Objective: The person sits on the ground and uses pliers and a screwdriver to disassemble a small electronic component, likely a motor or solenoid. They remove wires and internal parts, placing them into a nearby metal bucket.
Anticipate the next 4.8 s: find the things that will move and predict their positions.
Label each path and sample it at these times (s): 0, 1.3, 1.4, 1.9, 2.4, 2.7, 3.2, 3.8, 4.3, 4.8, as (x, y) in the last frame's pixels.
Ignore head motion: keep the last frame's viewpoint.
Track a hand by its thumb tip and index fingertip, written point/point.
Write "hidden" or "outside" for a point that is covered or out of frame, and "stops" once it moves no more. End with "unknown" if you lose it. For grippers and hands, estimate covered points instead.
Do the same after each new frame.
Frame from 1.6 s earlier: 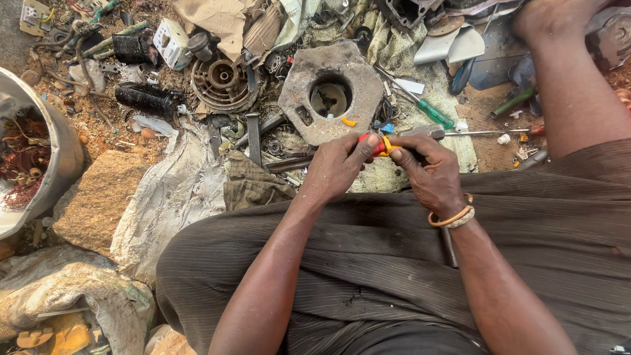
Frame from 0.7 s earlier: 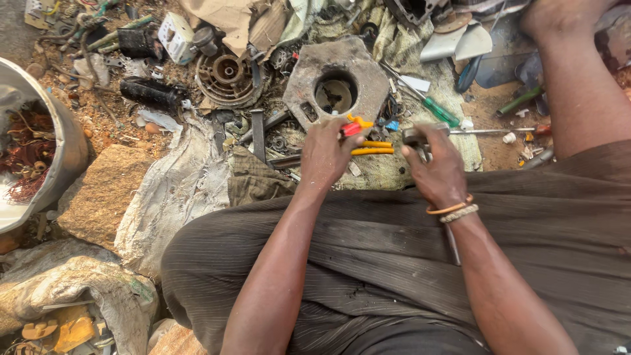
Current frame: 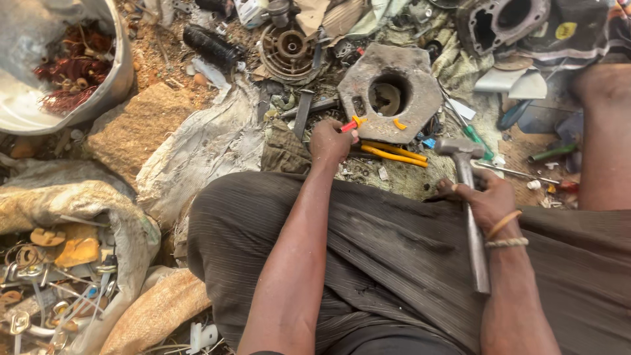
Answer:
small red and yellow plastic connector: (351, 125) (354, 134) (350, 130) (359, 112) (446, 146) (394, 171) hidden hidden hidden hidden
steel hammer: (468, 197) (380, 149) (384, 146) (456, 187) (463, 184) stops
left hand: (358, 131)/(346, 125) (364, 138)/(346, 128) (360, 134)/(343, 124) (361, 97)/(368, 106) (445, 167)/(444, 119) (374, 98)/(353, 55) (114, 98)/(110, 87) (194, 77)/(186, 67) (238, 68)/(229, 59) (235, 67)/(223, 57)
right hand: (452, 187)/(468, 170) (390, 172)/(400, 138) (395, 173)/(409, 139) (443, 179)/(449, 172) (416, 146)/(425, 136) (376, 181)/(373, 167) (184, 83)/(143, 19) (436, 166)/(445, 160) (408, 147)/(418, 136) (408, 136)/(413, 134)

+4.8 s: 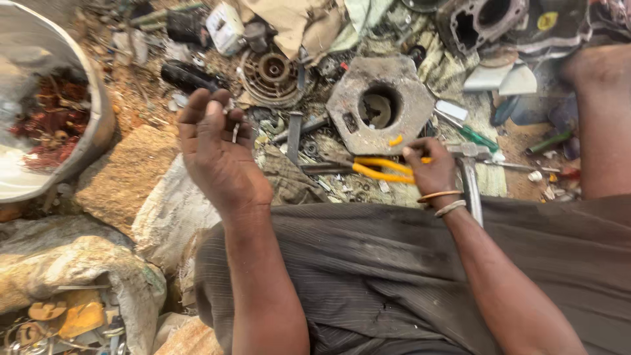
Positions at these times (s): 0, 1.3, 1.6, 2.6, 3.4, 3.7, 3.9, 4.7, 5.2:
yellow-handled pliers: (375, 168) (364, 178) stops
small boxy metal component: hidden hidden hidden hidden (392, 34) (399, 37) (417, 75) (449, 186) (435, 216)
left hand: (215, 109)/(201, 100) (190, 115)/(181, 102) (228, 115)/(219, 103) (311, 55)/(310, 66) (401, 59)/(375, 66) (405, 31)/(388, 52) (416, 66)/(410, 81) (450, 181)/(438, 170) (439, 199)/(426, 198)
right hand: (402, 148)/(407, 146) (316, 101)/(321, 99) (309, 87)/(306, 88) outside outside (497, 237)/(488, 224) (507, 216)/(496, 208) (467, 195)/(454, 192) (430, 228)/(436, 243)

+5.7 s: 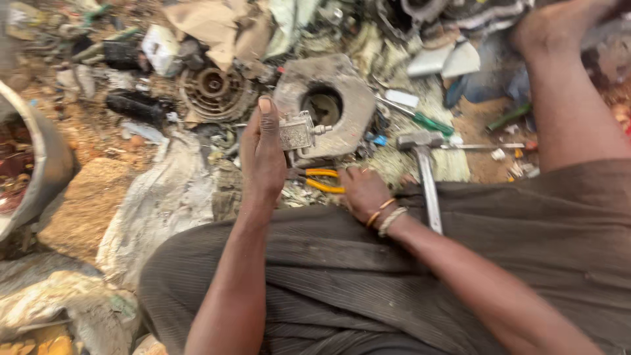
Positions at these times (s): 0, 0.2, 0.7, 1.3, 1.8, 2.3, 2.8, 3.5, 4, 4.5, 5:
yellow-handled pliers: (317, 178) (320, 186) (431, 128) (388, 182) (420, 171) (400, 188) (386, 191) (394, 185) (388, 188) (392, 187) (402, 179)
small boxy metal component: (298, 131) (296, 118) (311, 108) (329, 133) (318, 134) (343, 149) (342, 148) (347, 151) (353, 154) (350, 151) (353, 145)
left hand: (267, 101)/(290, 124) (294, 111)/(290, 117) (328, 121)/(316, 100) (348, 147)/(330, 118) (338, 147)/(321, 120) (357, 161)/(349, 135) (360, 160)/(342, 132) (359, 165)/(350, 134) (360, 171)/(354, 139) (360, 169)/(346, 137) (357, 154)/(345, 134)
right hand: (338, 198)/(343, 172) (337, 192)/(343, 193) (415, 170)/(416, 112) (390, 224)/(375, 162) (423, 201)/(422, 131) (395, 205)/(388, 156) (386, 208)/(384, 160) (391, 208)/(393, 159) (390, 209)/(389, 166) (386, 208)/(378, 172) (387, 194)/(389, 172)

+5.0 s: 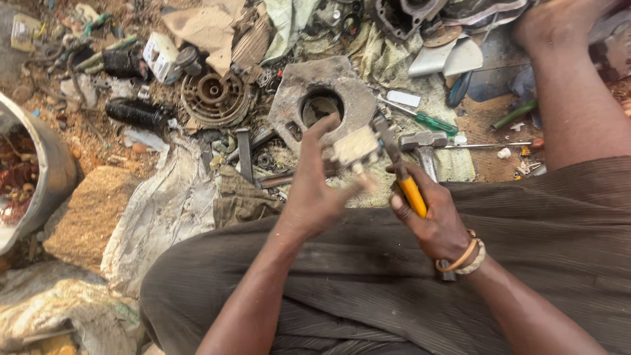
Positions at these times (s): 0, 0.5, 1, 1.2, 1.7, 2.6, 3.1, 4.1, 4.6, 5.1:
yellow-handled pliers: (406, 181) (405, 179) (389, 194) (389, 206) (407, 221) (413, 217) (418, 206) (434, 174) (395, 169) (409, 169)
small boxy metal component: (355, 148) (361, 145) (337, 150) (354, 166) (372, 178) (353, 144) (206, 111) (315, 117) (315, 118) (311, 121)
left hand: (359, 158)/(347, 137) (363, 161)/(352, 121) (321, 137)/(334, 129) (346, 149)/(356, 145) (374, 163)/(375, 155) (362, 148)/(350, 113) (220, 130)/(199, 106) (322, 130)/(312, 103) (322, 128)/(316, 110) (318, 131)/(309, 110)
right hand: (391, 197)/(393, 173) (392, 199)/(389, 172) (382, 192)/(380, 193) (389, 179)/(385, 176) (391, 182)/(381, 192) (395, 173)/(380, 168) (224, 144)/(201, 136) (448, 198)/(438, 131) (407, 183)/(403, 163) (429, 197)/(436, 190)

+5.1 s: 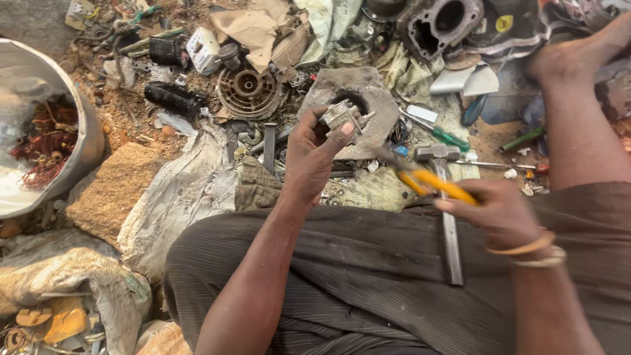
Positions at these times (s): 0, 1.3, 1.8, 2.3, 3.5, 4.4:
yellow-handled pliers: (424, 179) (404, 186) (403, 192) (396, 192) (411, 190) (403, 222)
small boxy metal component: (343, 119) (360, 133) (363, 144) (357, 142) (368, 145) (385, 177)
left hand: (350, 128)/(341, 110) (376, 146)/(360, 124) (354, 123)/(355, 129) (348, 122)/(349, 122) (356, 138)/(360, 131) (389, 170)/(387, 155)
right hand: (442, 207)/(448, 203) (396, 209)/(401, 168) (394, 204)/(400, 179) (393, 209)/(393, 173) (403, 208)/(400, 182) (408, 182)/(404, 175)

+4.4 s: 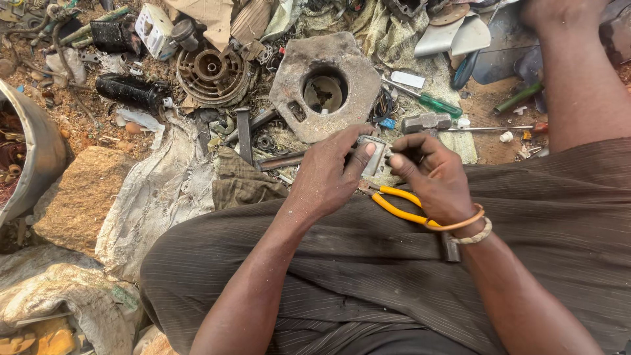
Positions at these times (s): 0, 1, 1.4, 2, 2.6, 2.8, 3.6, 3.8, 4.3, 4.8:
small boxy metal component: (371, 156) (375, 154) (381, 154) (381, 149) (380, 139) (391, 106) (328, 105) (366, 125) (379, 138) (239, 57)
left hand: (374, 148)/(371, 130) (376, 147)/(373, 132) (378, 147)/(374, 133) (375, 142)/(373, 133) (367, 128)/(361, 120) (390, 121)/(377, 85) (333, 122)/(312, 83) (367, 141)/(354, 104) (377, 169)/(372, 107) (271, 70)/(220, 48)
right hand: (396, 158)/(392, 149) (398, 160)/(394, 147) (403, 157)/(397, 151) (402, 150)/(389, 151) (402, 146)/(396, 134) (378, 118)/(352, 116) (399, 145)/(379, 133) (404, 155)/(403, 117) (410, 135)/(403, 135) (356, 169)/(360, 154)

